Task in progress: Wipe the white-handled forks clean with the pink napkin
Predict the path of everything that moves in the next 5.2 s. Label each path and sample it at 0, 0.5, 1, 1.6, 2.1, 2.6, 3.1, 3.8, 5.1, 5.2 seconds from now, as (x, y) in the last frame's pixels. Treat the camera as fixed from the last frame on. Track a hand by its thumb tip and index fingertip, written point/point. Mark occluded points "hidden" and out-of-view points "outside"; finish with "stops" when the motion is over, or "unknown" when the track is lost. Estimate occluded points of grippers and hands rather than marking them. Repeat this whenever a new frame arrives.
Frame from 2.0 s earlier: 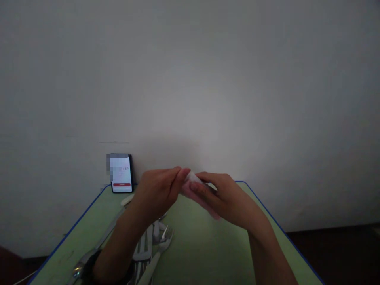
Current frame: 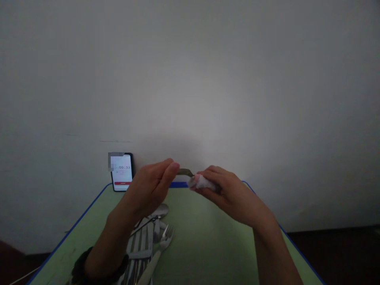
white-handled fork: (190, 174) (190, 182) (190, 185) (191, 183) (188, 188) (189, 188) (186, 184) (192, 189) (188, 191) (189, 192)
pink and white napkin: (202, 184) (203, 185) (202, 187) (205, 188) (206, 192) (208, 193) (205, 192) (207, 194) (204, 199) (207, 198)
left hand: (179, 166)/(171, 184) (186, 176)/(178, 192) (191, 174)/(179, 191) (185, 175)/(180, 181) (185, 192)/(187, 182) (184, 188)/(182, 183) (194, 184)/(184, 186) (188, 181)/(181, 190) (189, 184)/(175, 199) (187, 183)/(173, 199)
right hand: (195, 191)/(196, 189) (195, 191)/(194, 187) (192, 196)/(193, 190) (198, 195)/(198, 191) (196, 201)/(197, 196) (199, 203)/(198, 196) (196, 198)/(200, 201) (198, 201)/(204, 203) (196, 204)/(201, 208) (198, 204)/(201, 205)

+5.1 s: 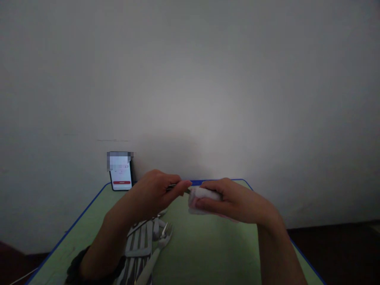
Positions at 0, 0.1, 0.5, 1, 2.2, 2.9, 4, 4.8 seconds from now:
white-handled fork: (188, 190) (189, 191) (190, 188) (185, 186) (195, 188) (188, 174) (185, 197) (187, 191)
pink and white napkin: (204, 198) (206, 197) (207, 195) (202, 191) (217, 204) (204, 186) (207, 197) (209, 192)
left hand: (189, 183)/(175, 198) (186, 182)/(172, 199) (187, 176)/(180, 184) (187, 175)/(180, 184) (183, 191)/(186, 169) (193, 177)/(190, 169) (188, 200)/(186, 202) (183, 197)/(179, 203)
right hand: (196, 203)/(200, 207) (198, 203)/(200, 204) (198, 198)/(205, 204) (192, 197)/(196, 198) (202, 196)/(210, 205) (194, 187)/(199, 194) (195, 205)/(199, 205) (199, 198)/(202, 200)

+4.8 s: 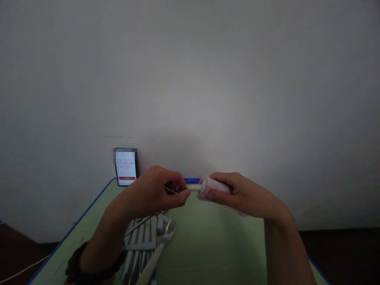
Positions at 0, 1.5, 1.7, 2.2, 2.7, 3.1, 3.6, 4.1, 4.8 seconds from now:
white-handled fork: (192, 187) (194, 184) (193, 181) (194, 173) (193, 180) (193, 180) (188, 177) (191, 177) (190, 174)
pink and white napkin: (214, 188) (218, 184) (217, 182) (220, 178) (214, 187) (215, 186) (216, 188) (213, 181) (207, 180)
left hand: (188, 193)/(183, 198) (190, 190)/(196, 177) (189, 187)/(194, 168) (185, 179)/(183, 165) (193, 185)/(190, 175) (188, 184)/(183, 174) (185, 179)/(175, 165) (189, 180)/(180, 173) (189, 176)/(181, 168)
right hand: (204, 194)/(207, 196) (207, 192)/(205, 183) (207, 191)/(205, 180) (207, 184)/(206, 174) (201, 193)/(209, 200) (204, 195)/(206, 194) (204, 195)/(205, 193) (205, 174)/(204, 183) (198, 181)/(205, 190)

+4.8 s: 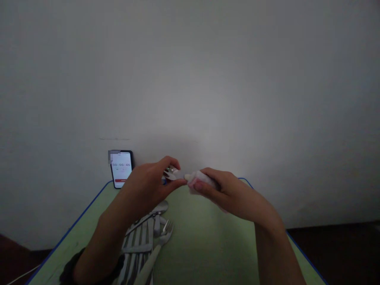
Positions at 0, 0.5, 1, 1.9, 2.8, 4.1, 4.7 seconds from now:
white-handled fork: (186, 177) (185, 174) (186, 176) (181, 160) (187, 167) (186, 165) (201, 175)
pink and white napkin: (202, 182) (203, 177) (203, 178) (206, 172) (214, 157) (216, 155) (210, 162)
left hand: (186, 178)/(178, 170) (186, 177)/(174, 170) (189, 179)/(176, 170) (186, 160)/(182, 149) (194, 172)/(192, 189) (187, 168)/(187, 185) (204, 179)/(200, 198)
right hand: (194, 183)/(201, 192) (196, 184)/(191, 172) (194, 183)/(193, 182) (195, 180)/(193, 172) (228, 144)/(208, 141) (224, 146)/(210, 141) (209, 155)/(203, 154)

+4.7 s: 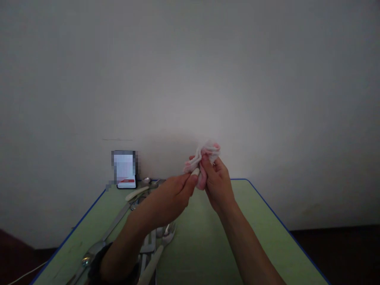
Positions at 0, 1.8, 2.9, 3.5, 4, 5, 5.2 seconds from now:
white-handled fork: (195, 173) (175, 176) (169, 185) (174, 182) (177, 186) (175, 179) (174, 180)
pink and white napkin: (204, 160) (207, 153) (195, 188) (193, 180) (196, 182) (196, 178) (195, 176)
left hand: (198, 176)/(194, 194) (179, 175)/(168, 192) (178, 176)/(162, 193) (182, 170)/(169, 192) (189, 180)/(178, 195) (182, 181)/(174, 188) (181, 182)/(174, 189)
right hand: (202, 153)/(198, 153) (208, 154)/(200, 147) (191, 183)/(188, 188) (191, 161)/(199, 180) (192, 158)/(204, 182) (201, 182)/(185, 173) (199, 182)/(184, 171)

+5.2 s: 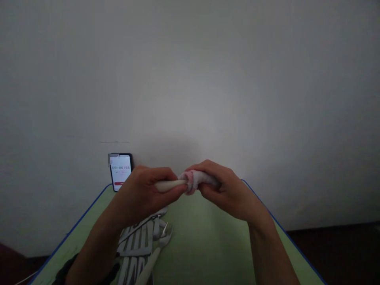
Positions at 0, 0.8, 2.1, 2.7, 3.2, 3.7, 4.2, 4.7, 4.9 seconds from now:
white-handled fork: (177, 184) (183, 175) (177, 181) (175, 191) (176, 184) (177, 177) (183, 177) (178, 179) (178, 182)
pink and white napkin: (198, 180) (208, 157) (197, 170) (194, 191) (196, 179) (196, 166) (205, 158) (197, 169) (199, 176)
left hand: (184, 187)/(176, 193) (189, 175)/(181, 181) (184, 183)/(173, 196) (185, 195)/(176, 201) (185, 186)/(182, 186) (184, 179)/(180, 178) (191, 176)/(185, 181) (187, 179)/(181, 184) (188, 182)/(182, 186)
right hand: (201, 185)/(187, 175) (205, 156)/(201, 148) (197, 170)/(190, 169) (190, 196)/(189, 195) (195, 180)/(188, 180) (198, 165)/(192, 159) (214, 153)/(203, 164) (196, 170)/(192, 170) (196, 177)/(193, 179)

